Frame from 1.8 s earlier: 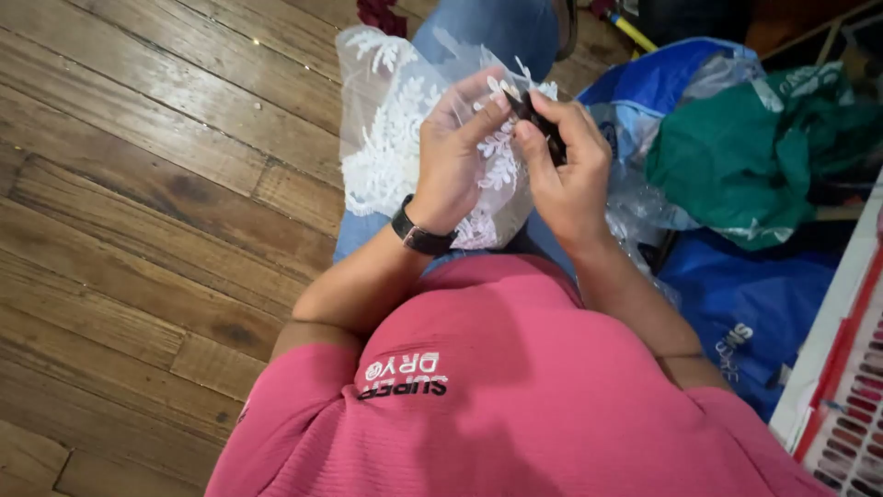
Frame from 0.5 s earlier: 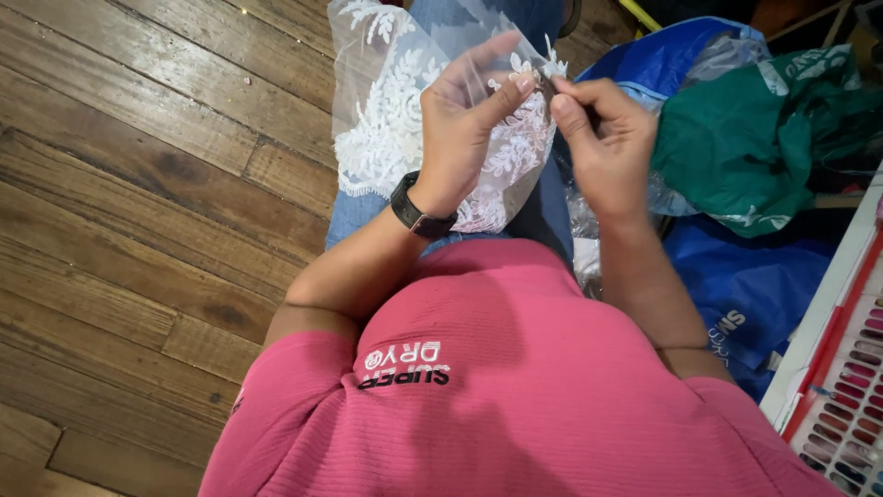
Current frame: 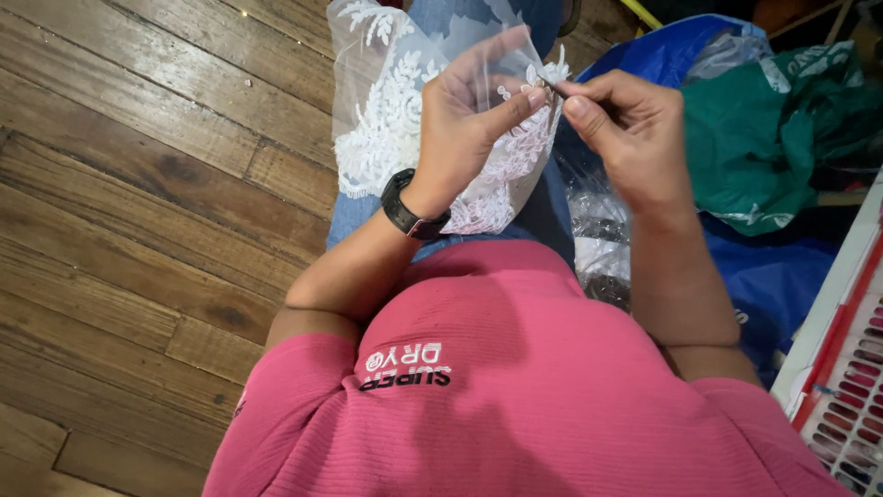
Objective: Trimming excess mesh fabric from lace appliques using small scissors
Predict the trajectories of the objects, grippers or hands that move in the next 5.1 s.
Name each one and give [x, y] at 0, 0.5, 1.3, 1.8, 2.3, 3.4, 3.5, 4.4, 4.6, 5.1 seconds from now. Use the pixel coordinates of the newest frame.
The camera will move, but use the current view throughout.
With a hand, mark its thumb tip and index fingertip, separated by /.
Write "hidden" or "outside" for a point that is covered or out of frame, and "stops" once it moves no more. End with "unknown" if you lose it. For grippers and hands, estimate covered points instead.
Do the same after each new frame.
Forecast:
small black scissors: [566, 95] [570, 102] [562, 103] [561, 98] [565, 99] [609, 111] [602, 109] [573, 102] stops
left hand: [544, 98]/[525, 32] [551, 109]/[531, 32] [540, 96]/[497, 15] [539, 90]/[497, 12] [543, 95]/outside [560, 115]/[520, 0] [557, 109]/[516, 3] [549, 91]/outside [547, 93]/outside [551, 99]/outside
right hand: [564, 101]/[561, 88] [573, 112]/[570, 99] [558, 109]/[557, 99] [557, 104]/[556, 92] [562, 104]/[563, 92] [589, 116]/[587, 102] [581, 109]/[582, 99] [564, 103]/[566, 90] [567, 105]/[568, 97] [575, 106]/[574, 93]

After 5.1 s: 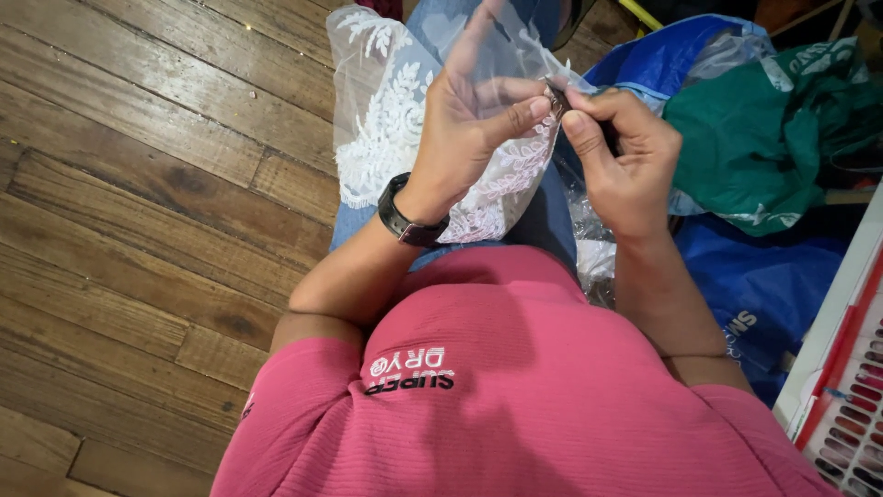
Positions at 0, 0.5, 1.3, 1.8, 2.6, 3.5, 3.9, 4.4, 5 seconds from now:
white lace applique mesh fabric: [501, 163] [504, 172] [529, 125] [546, 76] [533, 99] [530, 120] [536, 123] [541, 123] [553, 112]
small black scissors: [568, 106] [589, 77] [660, 33] outside [673, 64] [626, 123] [623, 94] [731, 99] [634, 76]
left hand: [546, 107]/[492, 3] [565, 124]/outside [553, 10]/outside outside [623, 18]/outside [630, 35]/outside [634, 24]/outside [635, 26]/outside [639, 16]/outside
right hand: [570, 112]/[569, 100] [593, 87]/[591, 89] [657, 41]/[652, 38] outside [656, 77]/[676, 27] [625, 130]/[626, 94] [614, 103]/[606, 70] [710, 112]/[726, 74] [642, 86]/[629, 56]

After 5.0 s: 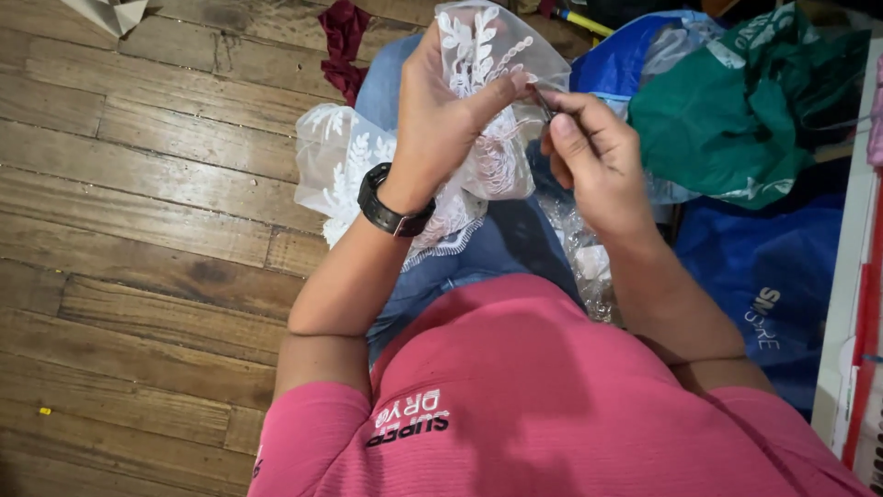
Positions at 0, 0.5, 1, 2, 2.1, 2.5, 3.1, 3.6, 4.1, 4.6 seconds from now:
white lace applique mesh fabric: [476, 166] [480, 168] [477, 169] [472, 173] [472, 174] [473, 176] [461, 184] [461, 183] [476, 170] [502, 166]
small black scissors: [549, 113] [553, 102] [554, 104] [564, 109] [564, 110] [565, 111] [568, 108] [589, 109] [564, 103] [567, 101]
left hand: [524, 73]/[495, 47] [536, 85]/[503, 51] [538, 96]/[509, 38] [540, 107]/[513, 27] [540, 107]/[517, 24] [548, 113]/[527, 22] [542, 116]/[530, 27] [534, 97]/[525, 32] [536, 92]/[515, 37] [543, 91]/[507, 33]
right hand: [556, 121]/[542, 97] [564, 105]/[549, 103] [564, 110]/[556, 108] [567, 115]/[562, 107] [567, 115]/[563, 110] [570, 117]/[566, 112] [566, 114]/[561, 117] [566, 107]/[563, 93] stops

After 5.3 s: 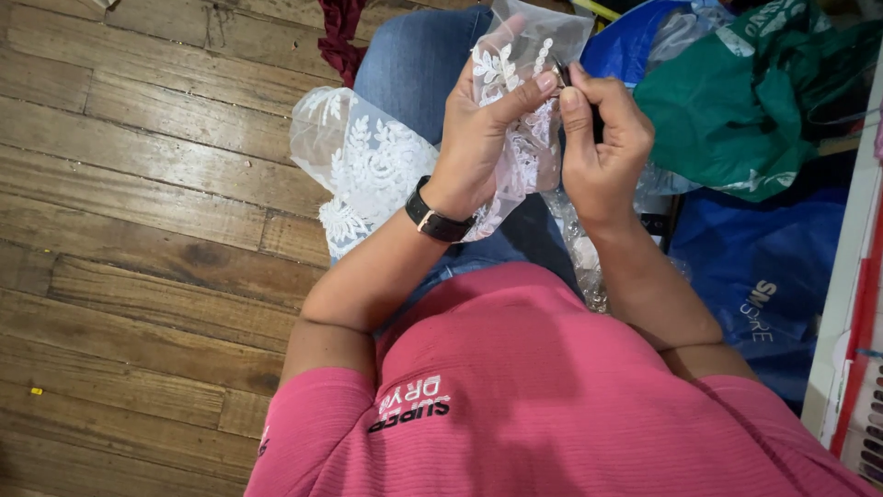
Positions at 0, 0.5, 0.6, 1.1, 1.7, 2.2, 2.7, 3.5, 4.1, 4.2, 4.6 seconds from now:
white lace applique mesh fabric: [513, 155] [514, 154] [515, 155] [509, 155] [499, 164] [492, 164] [487, 169] stops
small black scissors: [568, 83] [571, 81] [572, 82] [588, 81] [583, 79] [590, 79] [593, 94] [599, 101] stops
left hand: [551, 84]/[523, 18] [554, 85]/[530, 21] [555, 86]/[531, 20] [561, 89]/[522, 9] [560, 84]/outside [560, 102]/outside [564, 111]/[545, 7] [564, 125]/outside [567, 129]/[567, 7] [571, 127]/[566, 3] [573, 127]/[569, 10]
right hand: [569, 93]/[568, 75] [571, 92]/[571, 74] [574, 93]/[571, 84] [588, 85]/[587, 102] [583, 84]/[577, 86] [600, 82]/[602, 97] [599, 95]/[599, 109] [608, 105]/[603, 119] [617, 114]/[606, 112] stops

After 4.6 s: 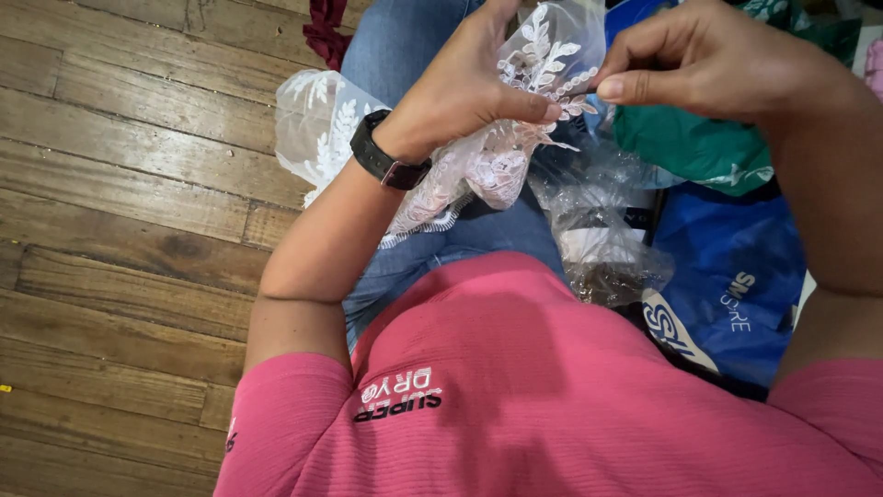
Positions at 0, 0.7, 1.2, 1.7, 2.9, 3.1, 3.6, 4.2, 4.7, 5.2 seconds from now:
white lace applique mesh fabric: [477, 157] [480, 155] [473, 162] [429, 153] [420, 134] [420, 136] [426, 140] stops
small black scissors: [593, 91] [589, 87] [578, 74] [533, 44] [487, 90] [479, 87] [489, 82] [487, 93] [477, 95] [473, 84]
left hand: [564, 113]/outside [563, 104]/outside [556, 73]/outside [488, 52]/[459, 54] [426, 27]/[421, 14] [423, 21]/[420, 10] [423, 27]/[422, 19] [419, 28]/[417, 19] [423, 33]/[420, 24] [424, 34]/[420, 22]
right hand: [608, 99]/[598, 100] [594, 97]/[594, 96] [589, 81]/[584, 68] [512, 35]/[511, 41] [476, 98]/[473, 62] [464, 92]/[467, 51] [469, 84]/[471, 51] [468, 91]/[464, 60] [460, 95]/[454, 61] [440, 94]/[447, 46]

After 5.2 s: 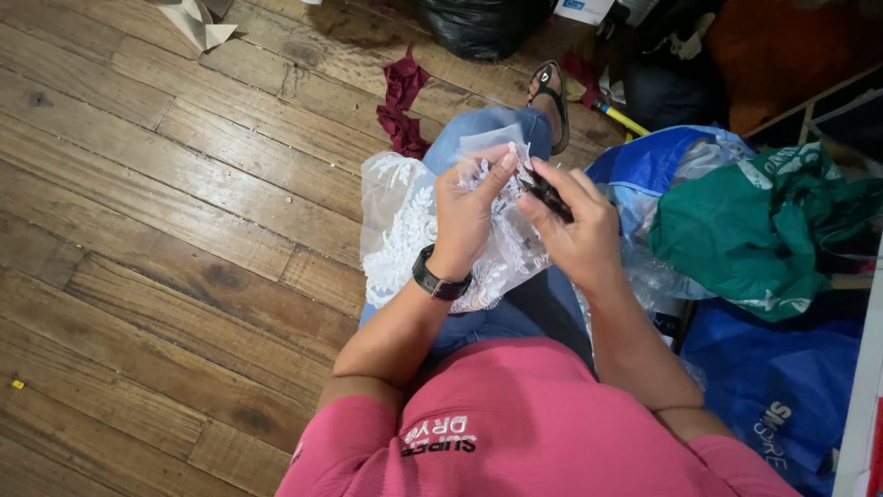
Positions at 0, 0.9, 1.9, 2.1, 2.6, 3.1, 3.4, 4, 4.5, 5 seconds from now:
white lace applique mesh fabric: [497, 237] [497, 230] [485, 227] [472, 228] [480, 231] [488, 230] [487, 230] [497, 230] [488, 226] [486, 230]
small black scissors: [548, 196] [548, 188] [566, 155] [556, 175] [551, 160] [560, 158] [560, 156] [571, 143] [576, 147] [541, 186]
left hand: [515, 153]/[510, 142] [503, 155]/[501, 150] [493, 157]/[510, 154] [492, 163]/[492, 162] [509, 158]/[515, 153] [498, 157]/[511, 145] [484, 149]/[507, 126] [533, 183]/[516, 135] [514, 170]/[486, 128] [513, 169]/[486, 129]
right hand: [519, 199]/[531, 164] [538, 189]/[537, 166] [537, 166]/[549, 163] [524, 180]/[534, 176] [522, 165]/[531, 169] [534, 161]/[546, 173] [531, 158]/[540, 171] [538, 147]/[551, 156] [565, 153]/[573, 137] [532, 196]/[532, 177]

